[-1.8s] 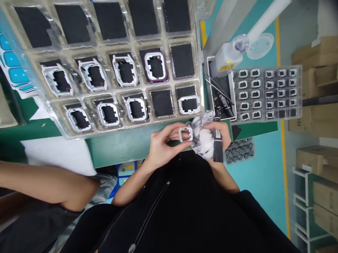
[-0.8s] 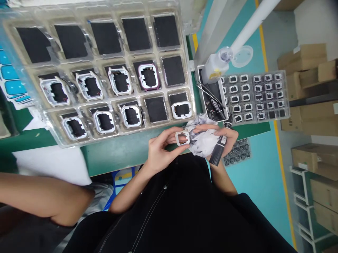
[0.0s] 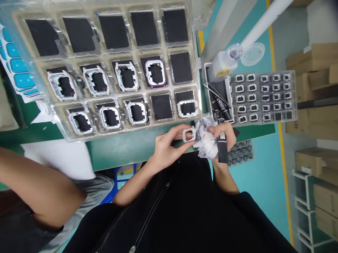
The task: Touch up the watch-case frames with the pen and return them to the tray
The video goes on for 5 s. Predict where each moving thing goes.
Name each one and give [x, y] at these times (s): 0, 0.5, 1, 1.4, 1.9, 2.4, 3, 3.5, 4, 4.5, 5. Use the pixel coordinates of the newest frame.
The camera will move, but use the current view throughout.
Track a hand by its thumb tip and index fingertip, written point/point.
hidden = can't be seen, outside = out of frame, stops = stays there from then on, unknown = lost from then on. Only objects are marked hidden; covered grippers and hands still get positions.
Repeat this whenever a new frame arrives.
black marker pen: [222, 143] [212, 143] [210, 142] [229, 142] [216, 140] [208, 141] [220, 138] [211, 137] [207, 141] [205, 144] [203, 147]
stained white wiping cloth: [206, 138] [200, 138] [198, 138] [209, 138] [203, 139] [198, 138] [205, 133] [203, 126] [199, 132] [200, 128] [201, 124]
white watch-case frame: [189, 135] [188, 135] [188, 136] [187, 136] [189, 138] [191, 138] [189, 143] [188, 149] [189, 150] [190, 148] [184, 145]
left hand: [197, 144]/[190, 128] [192, 141]/[191, 128] [190, 140]/[191, 128] [197, 147]/[189, 128] [198, 151]/[190, 130] [198, 150]/[192, 130] [198, 163]/[192, 135] [198, 169]/[189, 137] [202, 175]/[190, 136] [202, 171]/[191, 132] [188, 159]/[184, 132]
right hand: [203, 130]/[213, 138] [191, 131]/[205, 138] [192, 130]/[204, 137] [209, 126]/[216, 134] [197, 128]/[209, 135] [191, 133]/[204, 137] [207, 126]/[216, 129] [199, 129]/[208, 129] [188, 146]/[196, 136] unknown

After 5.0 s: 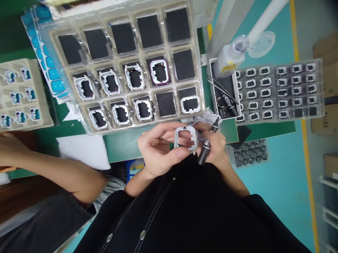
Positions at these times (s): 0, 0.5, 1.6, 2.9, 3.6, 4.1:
black marker pen: [208, 144] [208, 142] [212, 144] stops
stained white wiping cloth: [206, 121] [206, 121] [208, 122] [198, 129] [198, 129] [194, 132]
white watch-case frame: [186, 139] [185, 142] [189, 139] [168, 104] stops
white watch-case frame: [190, 104] [190, 104] [190, 104] [190, 104] [175, 127] [168, 138]
left hand: [187, 151]/[185, 127] [184, 157]/[184, 128] [196, 159]/[187, 127] [170, 113]/[167, 92] [191, 143]/[189, 148] [176, 148]/[171, 136]
right hand: [196, 142]/[196, 137] [193, 138]/[196, 135] [193, 142]/[201, 135] [198, 138]/[203, 136] [199, 138]/[205, 136] [199, 137]/[206, 134]

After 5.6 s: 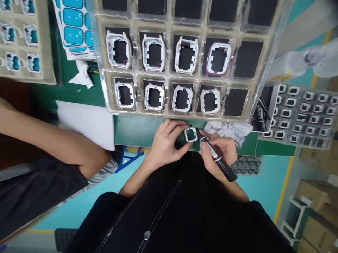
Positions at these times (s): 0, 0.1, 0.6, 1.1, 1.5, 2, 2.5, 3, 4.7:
black marker pen: [218, 157] [218, 156] [224, 164] [224, 164] [223, 161] [219, 160] [219, 160] [223, 154] [245, 158]
white watch-case frame: [191, 134] [192, 136] [194, 137] [195, 136] [195, 136] [196, 135] [196, 135] [194, 135] [249, 109]
left hand: [191, 141]/[190, 128] [191, 144]/[193, 129] [195, 147]/[198, 130] [193, 144]/[198, 129] [193, 142]/[200, 130] [194, 140]/[201, 130] [194, 141]/[200, 129] [193, 141]/[198, 127] [249, 116]/[243, 97]
right hand: [200, 144]/[208, 144] [202, 146]/[209, 141] [204, 148]/[211, 145] [201, 145]/[205, 147] [202, 142]/[205, 144] [200, 141]/[200, 143] [201, 139]/[200, 142] [204, 135]/[203, 140] [233, 143]/[224, 145]

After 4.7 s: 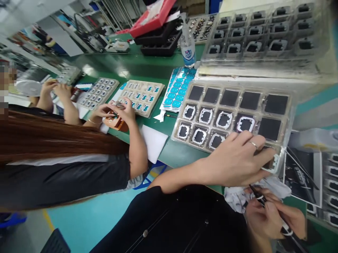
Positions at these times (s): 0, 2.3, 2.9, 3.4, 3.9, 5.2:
black marker pen: [280, 223] [277, 212] [273, 214] [273, 218] [265, 216] [240, 195]
white watch-case frame: [272, 164] [260, 156] stops
white watch-case frame: [189, 112] [193, 111] [189, 112] [186, 112] [211, 170] [216, 169]
left hand: [271, 169]/[267, 152] [191, 116]/[196, 104] [187, 114]/[190, 112] [186, 117]/[188, 103] [216, 182]/[213, 165] [214, 174]/[218, 163]
right hand: [263, 199]/[252, 196] [260, 188]/[261, 195] [255, 190]/[257, 195] [253, 190]/[255, 195] [247, 191]/[252, 193] [224, 172]/[223, 176]

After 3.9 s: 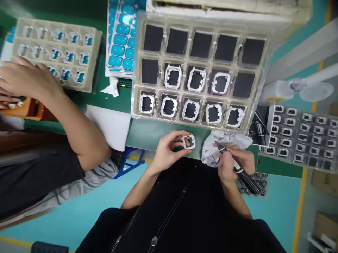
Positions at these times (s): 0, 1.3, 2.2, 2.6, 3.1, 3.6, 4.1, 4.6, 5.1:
black marker pen: [237, 167] [217, 157] [215, 155] [211, 155] [218, 158] [221, 166] [226, 164] [227, 167] [225, 166]
white watch-case frame: [189, 142] [193, 139] [192, 138] [192, 138] [193, 138] [191, 140] [176, 115] [152, 78] [153, 77]
white watch-case frame: [173, 77] [173, 77] [173, 77] [173, 77] [173, 77] [173, 77] [173, 77] [173, 77] [173, 84]
left hand: [195, 151]/[190, 136] [192, 143]/[196, 133] [192, 144]/[194, 132] [192, 144]/[192, 132] [198, 148]/[194, 132] [196, 149]/[192, 135] unknown
right hand: [222, 152]/[226, 152] [201, 140]/[201, 144] [199, 139]/[198, 143] [199, 138]/[197, 145] [202, 142]/[202, 146] [203, 150]/[205, 152] [212, 147]/[214, 146] [213, 149]/[215, 148] [211, 149]/[212, 149]

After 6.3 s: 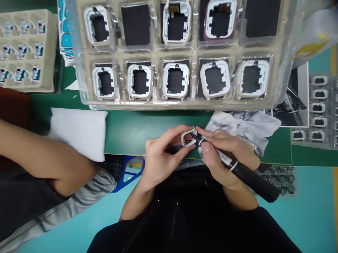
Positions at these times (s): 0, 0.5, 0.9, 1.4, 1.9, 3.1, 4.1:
left hand: [196, 146]/[192, 129] [192, 144]/[192, 129] [192, 143]/[192, 130] [194, 144]/[191, 130] [200, 151]/[191, 129] [202, 155]/[192, 130] [197, 149]/[192, 127]
right hand: [200, 144]/[199, 145] [202, 142]/[198, 143] [198, 141]/[195, 145] [195, 142]/[192, 149] [202, 142]/[201, 149] [200, 145]/[196, 152] [200, 144]/[199, 153]

